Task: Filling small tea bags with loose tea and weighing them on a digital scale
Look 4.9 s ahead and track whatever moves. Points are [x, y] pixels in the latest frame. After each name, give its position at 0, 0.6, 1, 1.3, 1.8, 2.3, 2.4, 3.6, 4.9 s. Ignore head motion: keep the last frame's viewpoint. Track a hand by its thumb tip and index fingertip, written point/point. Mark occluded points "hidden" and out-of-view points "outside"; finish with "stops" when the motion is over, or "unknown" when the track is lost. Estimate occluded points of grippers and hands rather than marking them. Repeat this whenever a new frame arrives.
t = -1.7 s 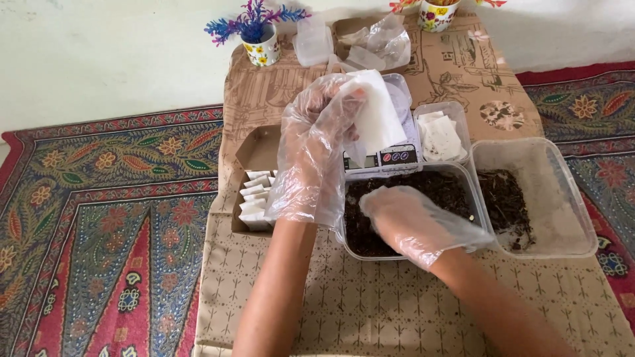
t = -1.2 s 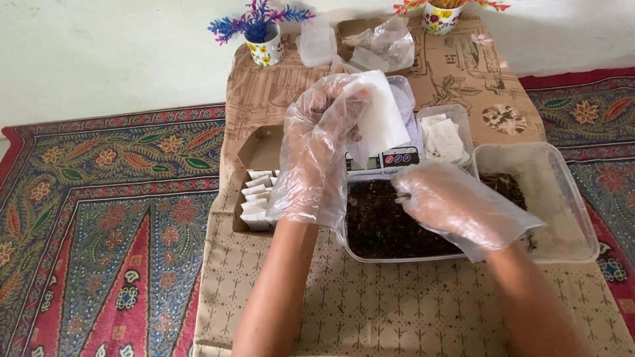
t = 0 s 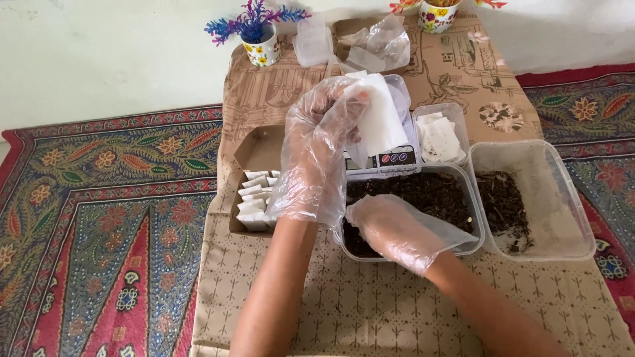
left hand: [370, 87]/[370, 90] [360, 93]/[358, 80] [359, 89]/[357, 85] [362, 90]/[360, 84] [360, 88]/[354, 92] [364, 77]/[369, 90] [364, 78]/[368, 91] [364, 78]/[366, 91] [368, 76]/[366, 86]
right hand: [368, 225]/[368, 223] [398, 203]/[382, 192] [487, 175]/[493, 188] [528, 156]/[527, 170] [423, 210]/[412, 203] [403, 178]/[398, 180] [407, 187]/[401, 189] [404, 193]/[399, 193] [429, 183]/[424, 182]

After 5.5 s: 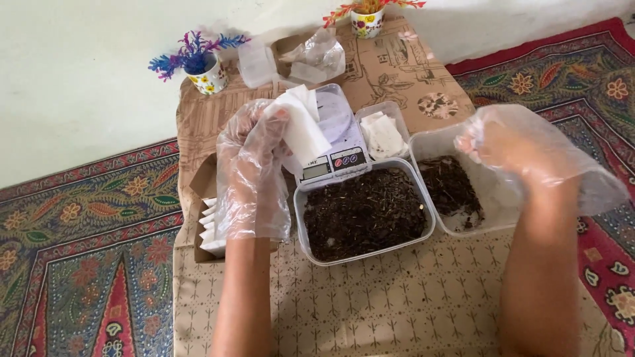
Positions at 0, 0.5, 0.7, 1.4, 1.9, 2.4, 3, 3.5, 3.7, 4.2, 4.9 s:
white tea bag: [303, 129] [315, 142] [326, 153] [327, 163] [339, 156] [326, 151] [334, 131] [335, 130] stops
left hand: [280, 110]/[287, 106] [304, 123]/[294, 113] [318, 124]/[310, 137] [321, 128]/[315, 144] [338, 134]/[324, 133] [331, 129]/[323, 139] [337, 131]/[332, 123] [266, 119]/[314, 119] [274, 117]/[327, 126] [292, 126]/[319, 126] [329, 135]/[328, 125]
right hand: [466, 138]/[470, 153] [363, 171]/[355, 158] [352, 159]/[341, 148] [342, 150]/[342, 136] [348, 142]/[349, 136] [336, 138]/[338, 139] [343, 138]/[344, 130] [341, 146]/[342, 134] [341, 142]/[340, 130] [343, 135]/[336, 131] [348, 133]/[339, 126]

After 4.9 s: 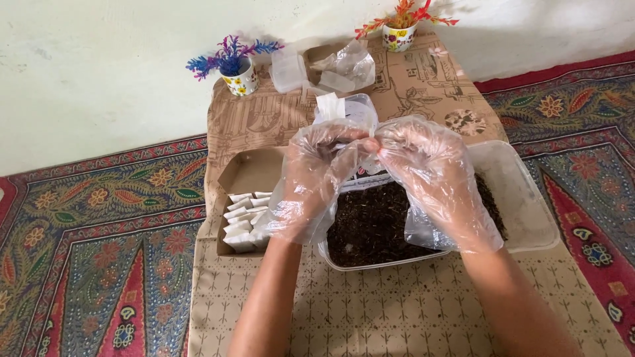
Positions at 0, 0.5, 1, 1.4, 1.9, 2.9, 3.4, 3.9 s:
left hand: [367, 145]/[365, 136] [341, 143]/[354, 137] [341, 141]/[353, 136] [342, 140]/[355, 137] [344, 142]/[356, 140] [354, 146]/[367, 145] [359, 147]/[369, 150] [329, 137]/[364, 140]
right hand: [383, 145]/[374, 137] [382, 158]/[389, 139] [372, 154]/[374, 149] [375, 147]/[375, 147] [371, 159]/[377, 145] [369, 156]/[378, 144] [383, 150]/[384, 143] [376, 150]/[387, 139]

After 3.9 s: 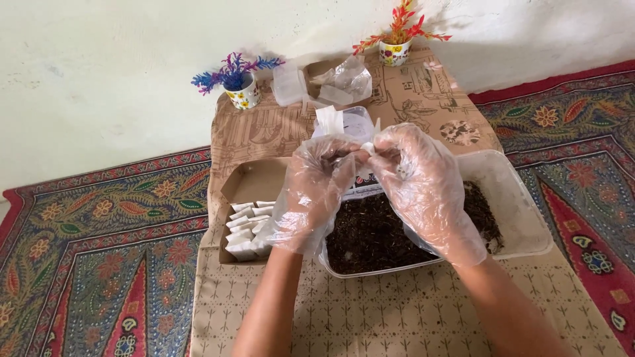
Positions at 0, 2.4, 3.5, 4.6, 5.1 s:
white tea bag: [373, 139] [375, 154] [383, 143] [365, 154] [375, 165]
left hand: [325, 146]/[358, 148] [356, 150]/[364, 144] [311, 142]/[346, 135] [327, 180]/[332, 162] [341, 185]/[345, 181]
right hand: [370, 157]/[379, 147] [360, 177]/[360, 160] [369, 160]/[367, 146] [426, 150]/[419, 143] [431, 173]/[411, 145]

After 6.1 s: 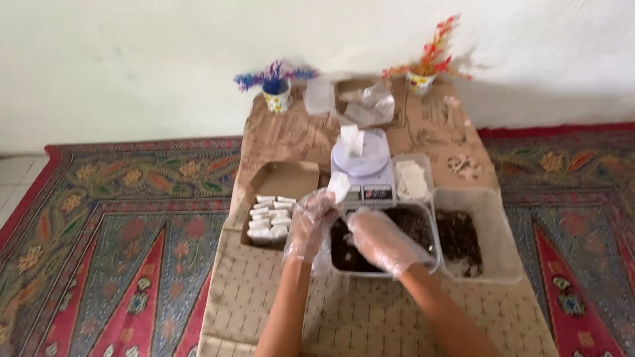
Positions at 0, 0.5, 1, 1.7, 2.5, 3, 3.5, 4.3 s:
white tea bag: [338, 186] [345, 188] [340, 190] [364, 216] [369, 217] [349, 202] [345, 201] [367, 216]
left hand: [335, 220]/[333, 209] [338, 194]/[343, 194] [333, 199]/[335, 201] [348, 220]/[353, 221] [353, 215]/[361, 223] [339, 207]/[346, 207] [336, 205]/[344, 205] [351, 218]/[361, 226]
right hand: [358, 232]/[361, 241] [354, 260]/[346, 247] [346, 237]/[337, 243] [384, 222]/[382, 202] [386, 225]/[379, 212] [370, 250]/[363, 251] [377, 260]/[381, 256] [385, 225]/[381, 214]

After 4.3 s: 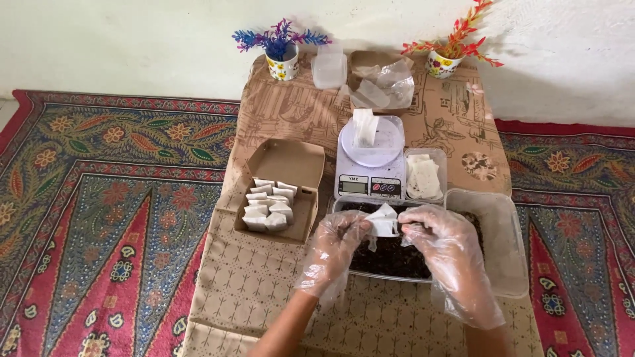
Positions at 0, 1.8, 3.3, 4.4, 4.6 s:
white tea bag: [383, 221] [366, 213] [374, 218] [386, 226] [386, 224]
left hand: [366, 222]/[375, 230] [351, 220]/[351, 208] [360, 224]/[370, 224] [373, 235]/[377, 228] [372, 235]/[378, 231]
right hand: [402, 232]/[399, 220] [396, 244]/[385, 247] [409, 238]/[404, 222] [397, 241]/[400, 234] [393, 240]/[393, 228]

